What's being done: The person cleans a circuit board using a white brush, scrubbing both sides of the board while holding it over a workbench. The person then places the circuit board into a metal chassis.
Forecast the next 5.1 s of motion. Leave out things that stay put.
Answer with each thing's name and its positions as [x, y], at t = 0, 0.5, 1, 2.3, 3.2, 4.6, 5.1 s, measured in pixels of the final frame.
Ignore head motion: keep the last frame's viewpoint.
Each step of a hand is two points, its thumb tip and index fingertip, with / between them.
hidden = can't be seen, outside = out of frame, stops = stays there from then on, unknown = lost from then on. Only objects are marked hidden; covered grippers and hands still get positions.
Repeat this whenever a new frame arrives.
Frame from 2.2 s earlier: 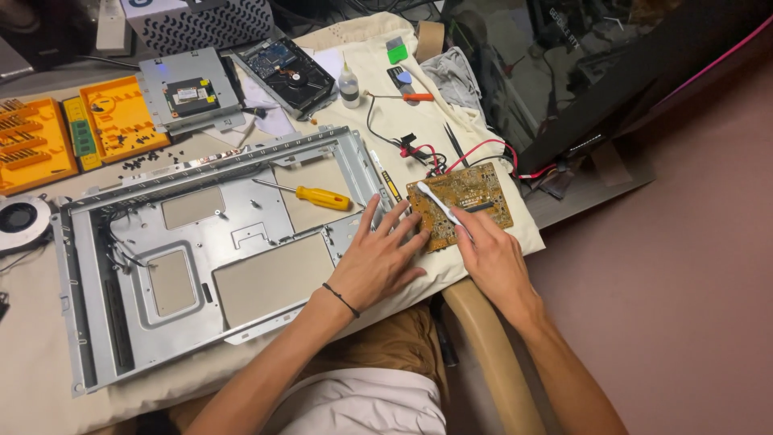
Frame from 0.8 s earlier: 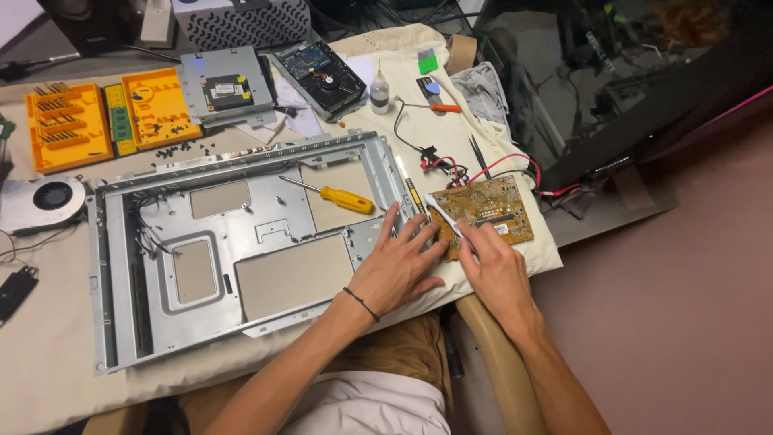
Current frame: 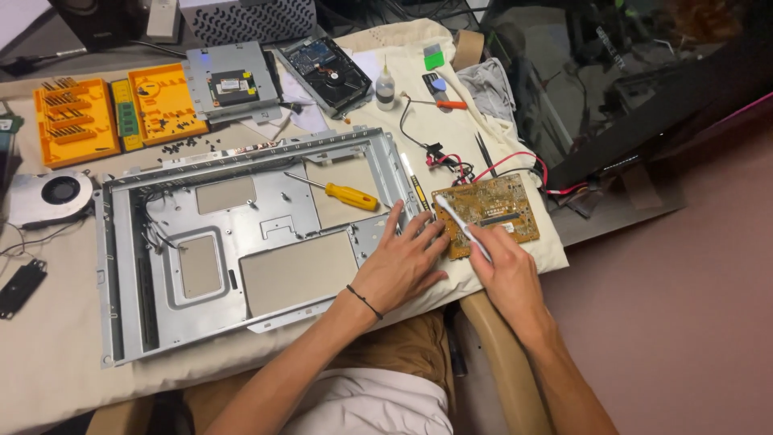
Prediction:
white toothbrush: [464, 227] [491, 210] [475, 225] [531, 219] [542, 212] [549, 243] [555, 245]
right hand: [471, 246]/[465, 229] [500, 230]/[495, 214] [486, 250]/[481, 232] [533, 236]/[532, 219] [548, 231]/[548, 214] [549, 256]/[552, 240] [558, 260]/[560, 247]

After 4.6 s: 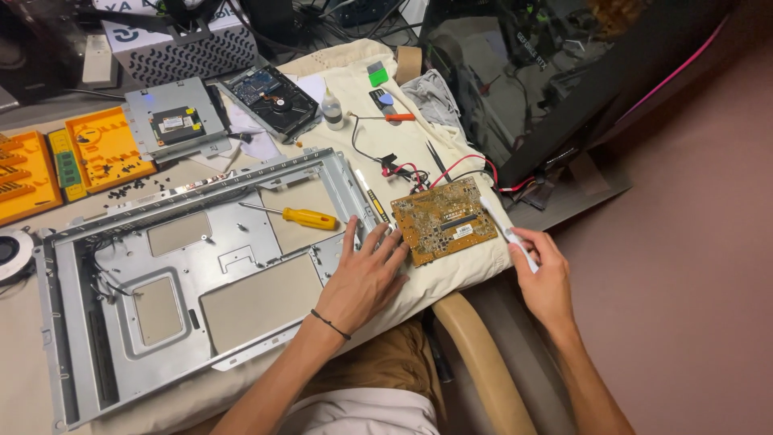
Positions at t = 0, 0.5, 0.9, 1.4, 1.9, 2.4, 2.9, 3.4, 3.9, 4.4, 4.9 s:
white toothbrush: [510, 236] [515, 237] [505, 249] [526, 247] [494, 262] [458, 290] [473, 250] [443, 267] [457, 279] [454, 285] [458, 271]
right hand: [511, 248]/[512, 232] [520, 250]/[520, 238] [511, 263]/[509, 250] [532, 261]/[530, 249] [498, 275]/[496, 265] [464, 299]/[458, 288] [480, 262]/[476, 252] [449, 278]/[443, 268] [463, 291]/[458, 279] [463, 299]/[457, 289] [465, 283]/[461, 272]

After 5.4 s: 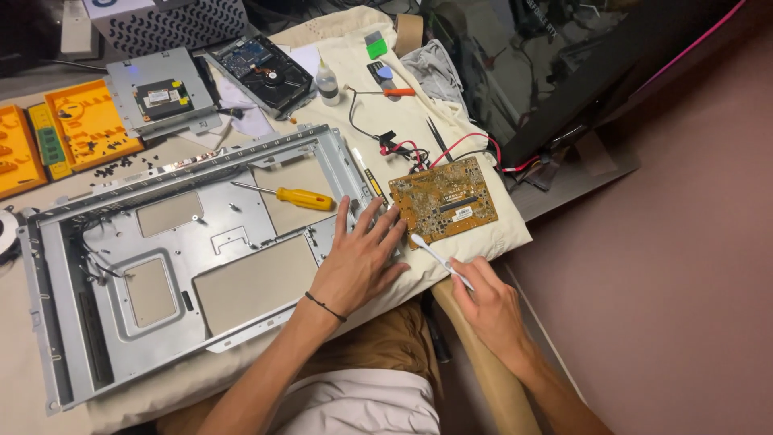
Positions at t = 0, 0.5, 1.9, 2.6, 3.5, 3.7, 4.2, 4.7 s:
white toothbrush: [444, 263] [457, 253] [552, 200] [546, 241] [455, 125] [436, 118] stops
brown circuit board with red and black cables: [443, 202] [442, 202] [478, 204] [438, 207] [439, 209] [439, 209] [440, 211] [451, 210]
left hand: [411, 267]/[405, 224] [410, 267]/[405, 225] [425, 205]/[424, 207] [409, 254]/[405, 255] [398, 272]/[391, 269] [370, 282]/[383, 269] [349, 286]/[361, 262] [354, 293]/[356, 269]
right hand: [453, 279]/[448, 268] [463, 270]/[459, 259] [500, 207]/[510, 194] [538, 234]/[539, 223] [456, 143]/[461, 111] [463, 143]/[462, 129] [471, 199]/[487, 192] [474, 205]/[505, 186]

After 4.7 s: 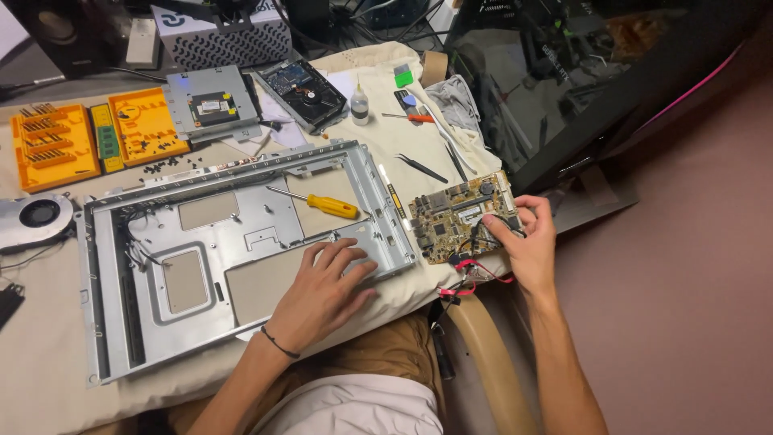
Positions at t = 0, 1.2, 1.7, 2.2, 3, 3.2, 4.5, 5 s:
brown circuit board with red and black cables: [466, 219] [187, 237] [180, 243] [149, 233] [137, 246] [154, 255] [132, 266] [139, 270]
left hand: [370, 292]/[374, 269] [179, 271]/[188, 246] [172, 282]/[182, 258] [134, 272]/[133, 247] [77, 298]/[37, 260] [63, 301]/[32, 269] [44, 316]/[40, 267] [50, 314]/[40, 267]
right hand: [486, 218]/[514, 203] [217, 172]/[239, 184] [235, 207]/[229, 179] [199, 194]/[208, 173] [204, 219]/[190, 173] [216, 228]/[201, 189] [175, 250]/[168, 217] [177, 250]/[171, 220]

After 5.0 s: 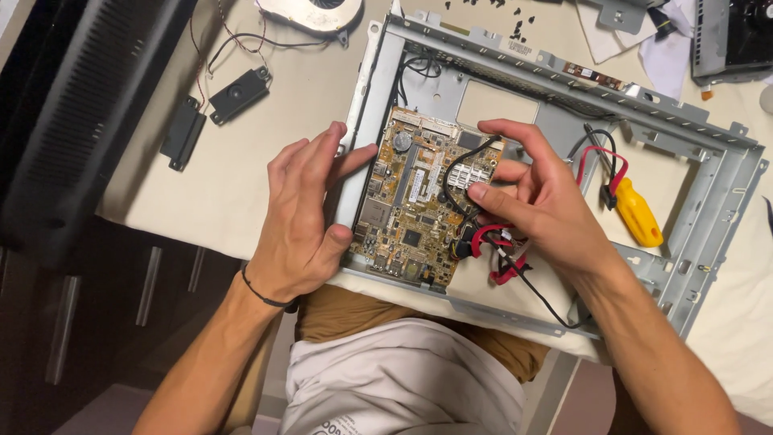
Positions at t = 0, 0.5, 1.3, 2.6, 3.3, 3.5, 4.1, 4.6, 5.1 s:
brown circuit board with red and black cables: [425, 198] [422, 200] [419, 210] [475, 205] [433, 198] [426, 200] [416, 215] stops
left hand: [346, 235]/[339, 132] [342, 237]/[346, 137] [312, 238]/[333, 128] [400, 138]/[408, 129] [377, 93]/[394, 77] [382, 103]/[403, 70] [381, 127]/[393, 57] [393, 128]/[392, 57] [399, 130]/[400, 60]
right hand: [472, 192]/[477, 131] [473, 189]/[474, 129] [471, 195]/[473, 137] [537, 185]/[535, 125] [488, 175]/[484, 124] [482, 177]/[479, 129] [462, 195]/[461, 133] stops

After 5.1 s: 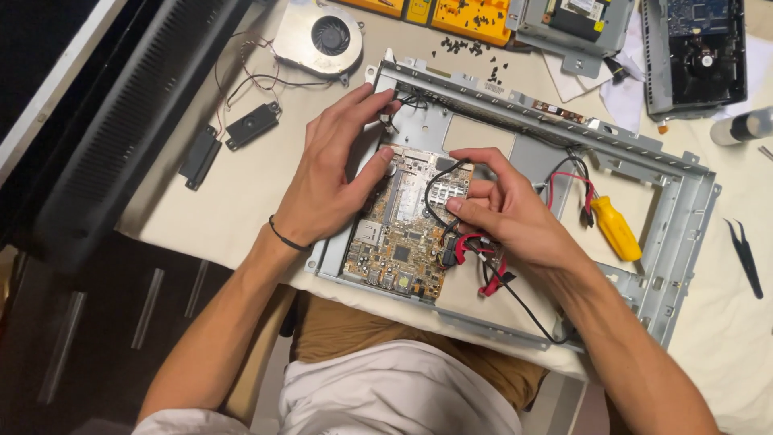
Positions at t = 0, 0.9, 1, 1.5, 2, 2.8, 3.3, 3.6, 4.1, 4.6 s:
left hand: [388, 150]/[389, 92] [391, 283]/[385, 276] [383, 275]/[386, 277] [383, 274]/[387, 288] [376, 278]/[386, 292] [377, 281]/[391, 285] [386, 286]/[394, 288] [382, 305]/[392, 291] [392, 295]/[391, 292] [381, 288]/[389, 287]
right hand: [441, 204]/[443, 151] [446, 236]/[449, 154] [448, 239]/[451, 154] [441, 221]/[453, 162] [448, 228]/[449, 159] [444, 225]/[450, 168] [443, 228]/[450, 173] [446, 228]/[453, 173] [446, 229]/[451, 171] [448, 227]/[448, 165]

